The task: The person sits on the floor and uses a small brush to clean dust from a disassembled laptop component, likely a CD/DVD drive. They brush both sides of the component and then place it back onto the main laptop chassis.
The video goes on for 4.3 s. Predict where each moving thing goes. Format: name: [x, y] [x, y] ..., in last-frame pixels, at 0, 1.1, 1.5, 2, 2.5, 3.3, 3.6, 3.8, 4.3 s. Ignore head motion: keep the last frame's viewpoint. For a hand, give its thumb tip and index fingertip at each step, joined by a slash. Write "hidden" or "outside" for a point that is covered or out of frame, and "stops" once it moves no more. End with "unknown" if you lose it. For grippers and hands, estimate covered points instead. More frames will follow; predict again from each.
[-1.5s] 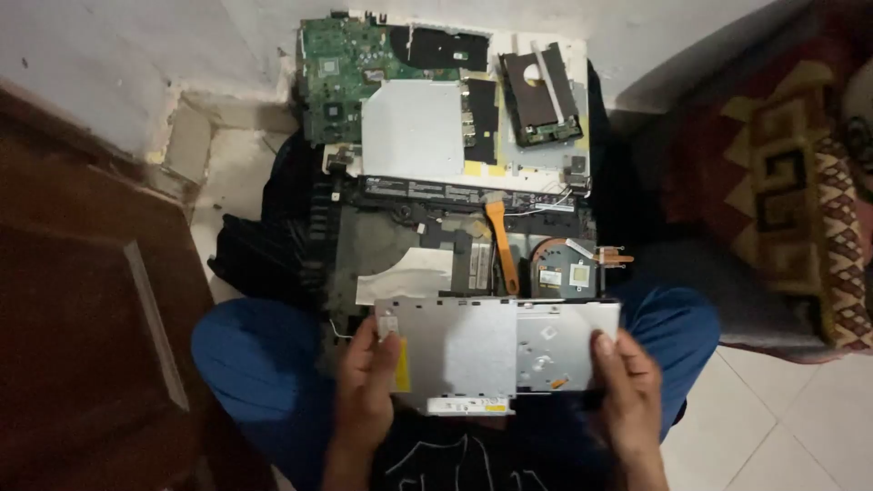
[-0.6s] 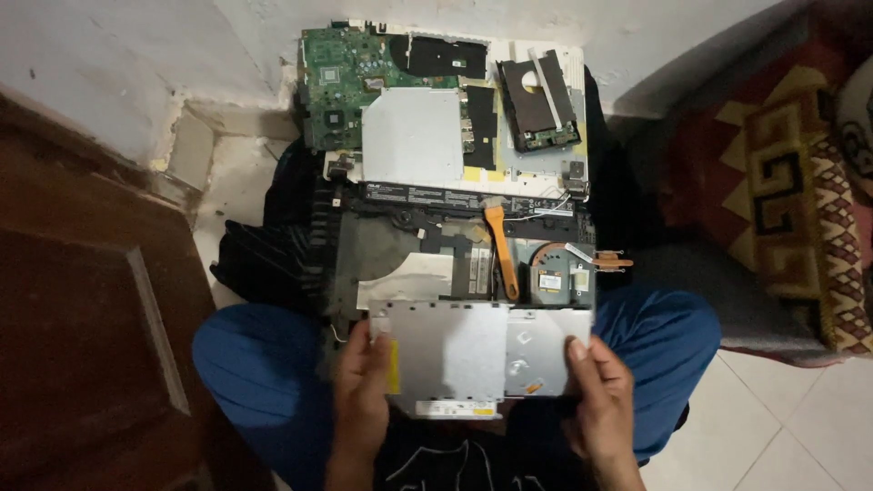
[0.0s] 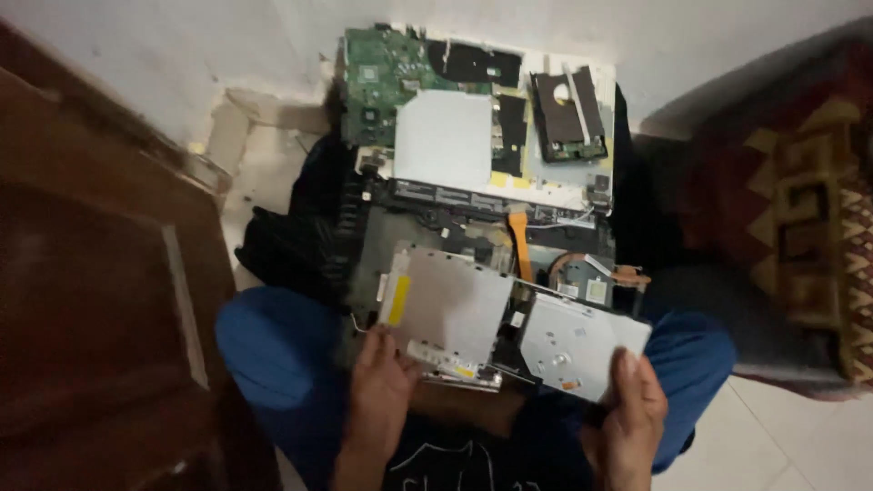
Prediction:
silver and black optical drive: [507, 329] [441, 337] [435, 363] [404, 357] [463, 223] [515, 255] [520, 253] [513, 256] [510, 258]
small orange brush: [521, 245] [521, 245] [521, 245] [521, 245] [551, 236] [614, 216] [580, 221] [602, 191] [597, 193]
black pen-like screwdriver: hidden [500, 380] [577, 189] [529, 124] stops
left hand: [392, 346]/[389, 327] [413, 335]/[419, 325] [418, 367]/[420, 347] [387, 376]/[391, 353] [457, 231]/[453, 225] [521, 252]/[507, 213] [517, 255]/[509, 218] [510, 259]/[498, 220] [496, 258]/[487, 219]
right hand: [628, 356]/[611, 347] [511, 450]/[515, 410] [550, 220]/[548, 204] [511, 183]/[521, 160] [512, 288]/[520, 272] [618, 211]/[620, 197] [570, 237]/[574, 229] [582, 193]/[591, 202] [580, 190]/[581, 194]

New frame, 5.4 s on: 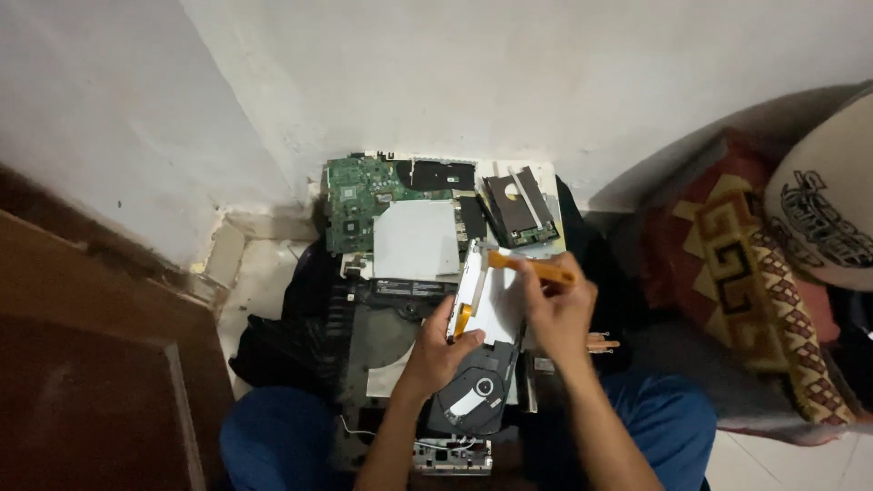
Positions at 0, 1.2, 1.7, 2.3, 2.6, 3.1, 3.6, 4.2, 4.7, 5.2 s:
small orange brush: [532, 269] [523, 320] [517, 311] [497, 308] [500, 298] [509, 278] [508, 288] [534, 290] [544, 307] [567, 318]
left hand: [488, 339]/[480, 309] [491, 339]/[481, 299] [472, 346]/[467, 306] [474, 341]/[479, 304] [470, 343]/[472, 305] [485, 342]/[481, 299] [483, 342]/[481, 302] [471, 343]/[467, 303] [480, 340]/[476, 302] [486, 344]/[466, 298]
right hand: [519, 263]/[532, 279] [514, 329]/[516, 331] [503, 315]/[514, 320] [482, 311]/[487, 313] [486, 302]/[491, 304] [495, 275]/[501, 283] [493, 286]/[496, 300] [521, 296]/[518, 289] [533, 303]/[529, 299] [550, 316]/[549, 314]

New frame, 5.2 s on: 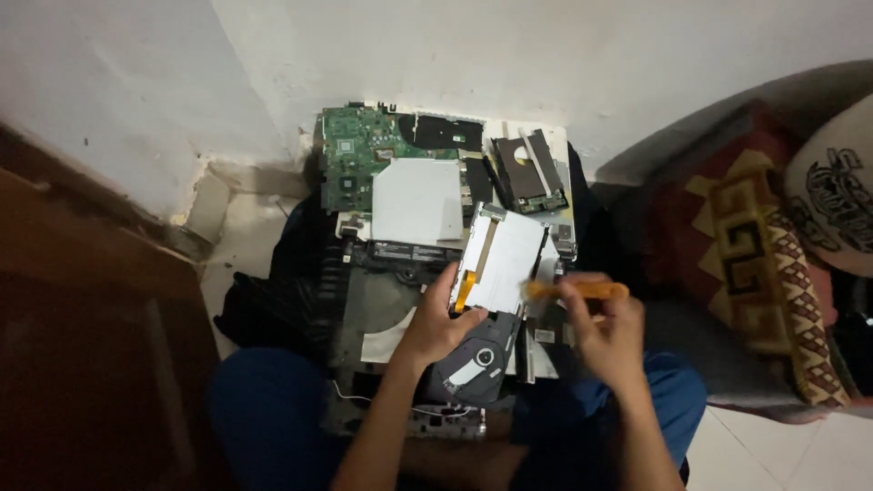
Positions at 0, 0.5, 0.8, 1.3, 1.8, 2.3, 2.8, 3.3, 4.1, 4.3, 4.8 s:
small orange brush: [576, 291] [580, 247] [538, 240] [592, 231] [566, 280] [570, 336] [515, 361] [452, 391] [471, 403] [451, 427] [526, 407]
left hand: [490, 314]/[469, 265] [490, 318]/[475, 267] [486, 313]/[475, 264] [480, 314]/[470, 271] [483, 312]/[468, 266] [485, 302]/[483, 270] [473, 288]/[443, 252] [432, 273]/[444, 255] [470, 288]/[462, 253] [482, 305]/[467, 260] [478, 296]/[462, 254]
right hand: [560, 288]/[559, 285] [570, 245]/[563, 242] [524, 239]/[520, 239] [583, 225]/[578, 222] [580, 296]/[565, 297] [564, 341]/[556, 334] [516, 372]/[509, 353] [451, 404]/[438, 383] [476, 413]/[454, 395] [460, 445]/[438, 425] [515, 410]/[512, 407]

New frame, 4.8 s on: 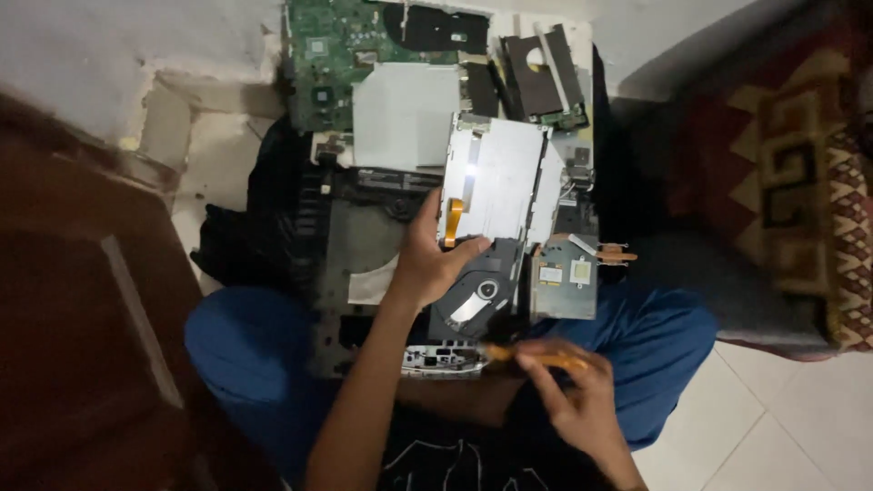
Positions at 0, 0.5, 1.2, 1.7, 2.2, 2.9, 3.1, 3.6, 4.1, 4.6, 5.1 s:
small orange brush: [535, 357] [576, 332] [544, 294] [560, 263] [567, 264] [553, 298] [541, 306] [509, 337] [530, 333] [553, 322] [570, 283]
left hand: [485, 237]/[466, 187] [487, 237]/[467, 190] [484, 240]/[449, 189] [472, 240]/[458, 201] [468, 230]/[462, 209] [471, 222]/[445, 187] [474, 219]/[466, 190] [467, 220]/[463, 186] [465, 222]/[436, 190] [467, 219]/[443, 184] [467, 220]/[446, 186]
right hand: [523, 360]/[519, 356] [562, 329]/[557, 327] [530, 296]/[521, 289] [540, 265]/[546, 262] [556, 260]/[553, 261] [545, 299]/[539, 298] [532, 310]/[531, 303] [503, 341]/[496, 336] [523, 337]/[517, 335] [547, 318]/[539, 319] [561, 281]/[559, 275]

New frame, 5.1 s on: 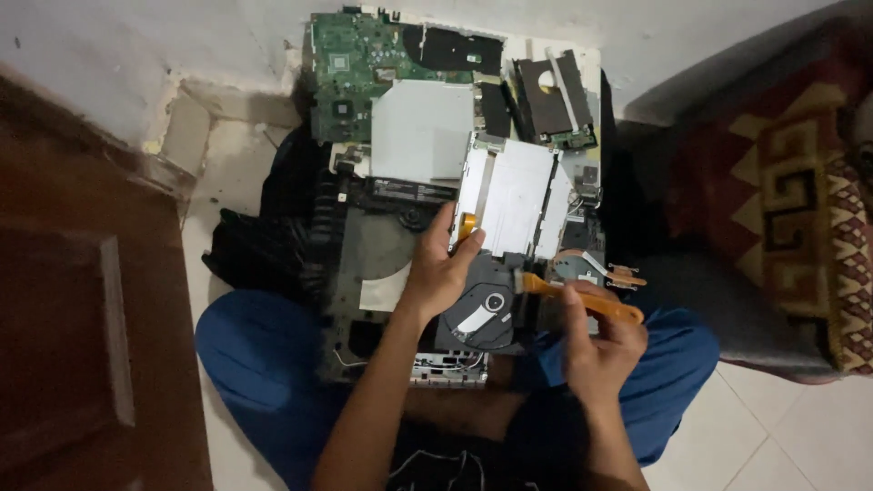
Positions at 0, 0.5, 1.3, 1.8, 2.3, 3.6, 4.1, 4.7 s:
small orange brush: [578, 297] [556, 288] [554, 292] [541, 303] [579, 282] [592, 167] [654, 145] [560, 150]
left hand: [479, 232]/[458, 199] [472, 239]/[459, 209] [482, 230]/[463, 200] [485, 235]/[450, 205] [488, 233]/[476, 200] [488, 240]/[476, 204] [485, 242]/[471, 209] [489, 243]/[491, 218]
right hand: [570, 295]/[568, 289] [545, 285]/[544, 287] [546, 293]/[542, 283] [535, 305]/[531, 294] [570, 280]/[567, 274] [579, 159]/[574, 161] [639, 136]/[620, 152] [542, 142]/[562, 146]

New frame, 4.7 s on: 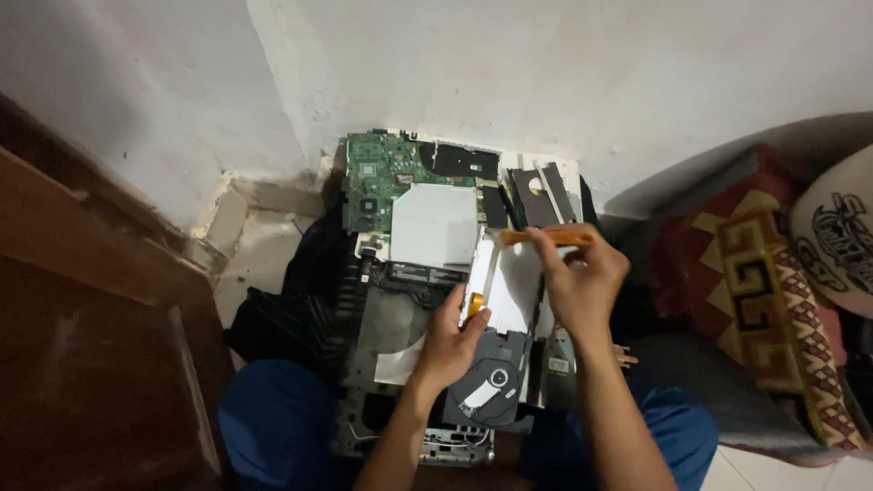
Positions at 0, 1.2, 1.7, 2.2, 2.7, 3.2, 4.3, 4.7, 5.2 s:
silver and black optical drive: [499, 327] [498, 326] [501, 328] [500, 329] [482, 296] [440, 341] [479, 337] [457, 339] [437, 352]
small orange brush: [543, 237] [592, 297] [593, 324] [625, 345] [581, 427] [549, 447] [596, 431] [580, 440] [568, 454]
left hand: [488, 313]/[490, 292] [490, 313]/[487, 288] [490, 310]/[486, 287] [490, 312]/[487, 288] [467, 301]/[442, 257] [418, 382]/[390, 327] [485, 408]/[482, 376] [427, 382]/[415, 354] [424, 381]/[437, 361]
right hand: [528, 232]/[544, 235] [580, 293]/[582, 298] [572, 319]/[581, 320] [622, 338]/[619, 338] [577, 416]/[560, 424] [591, 394]/[526, 384] [559, 413]/[573, 383] [542, 429]/[559, 408] [523, 449]/[540, 435]

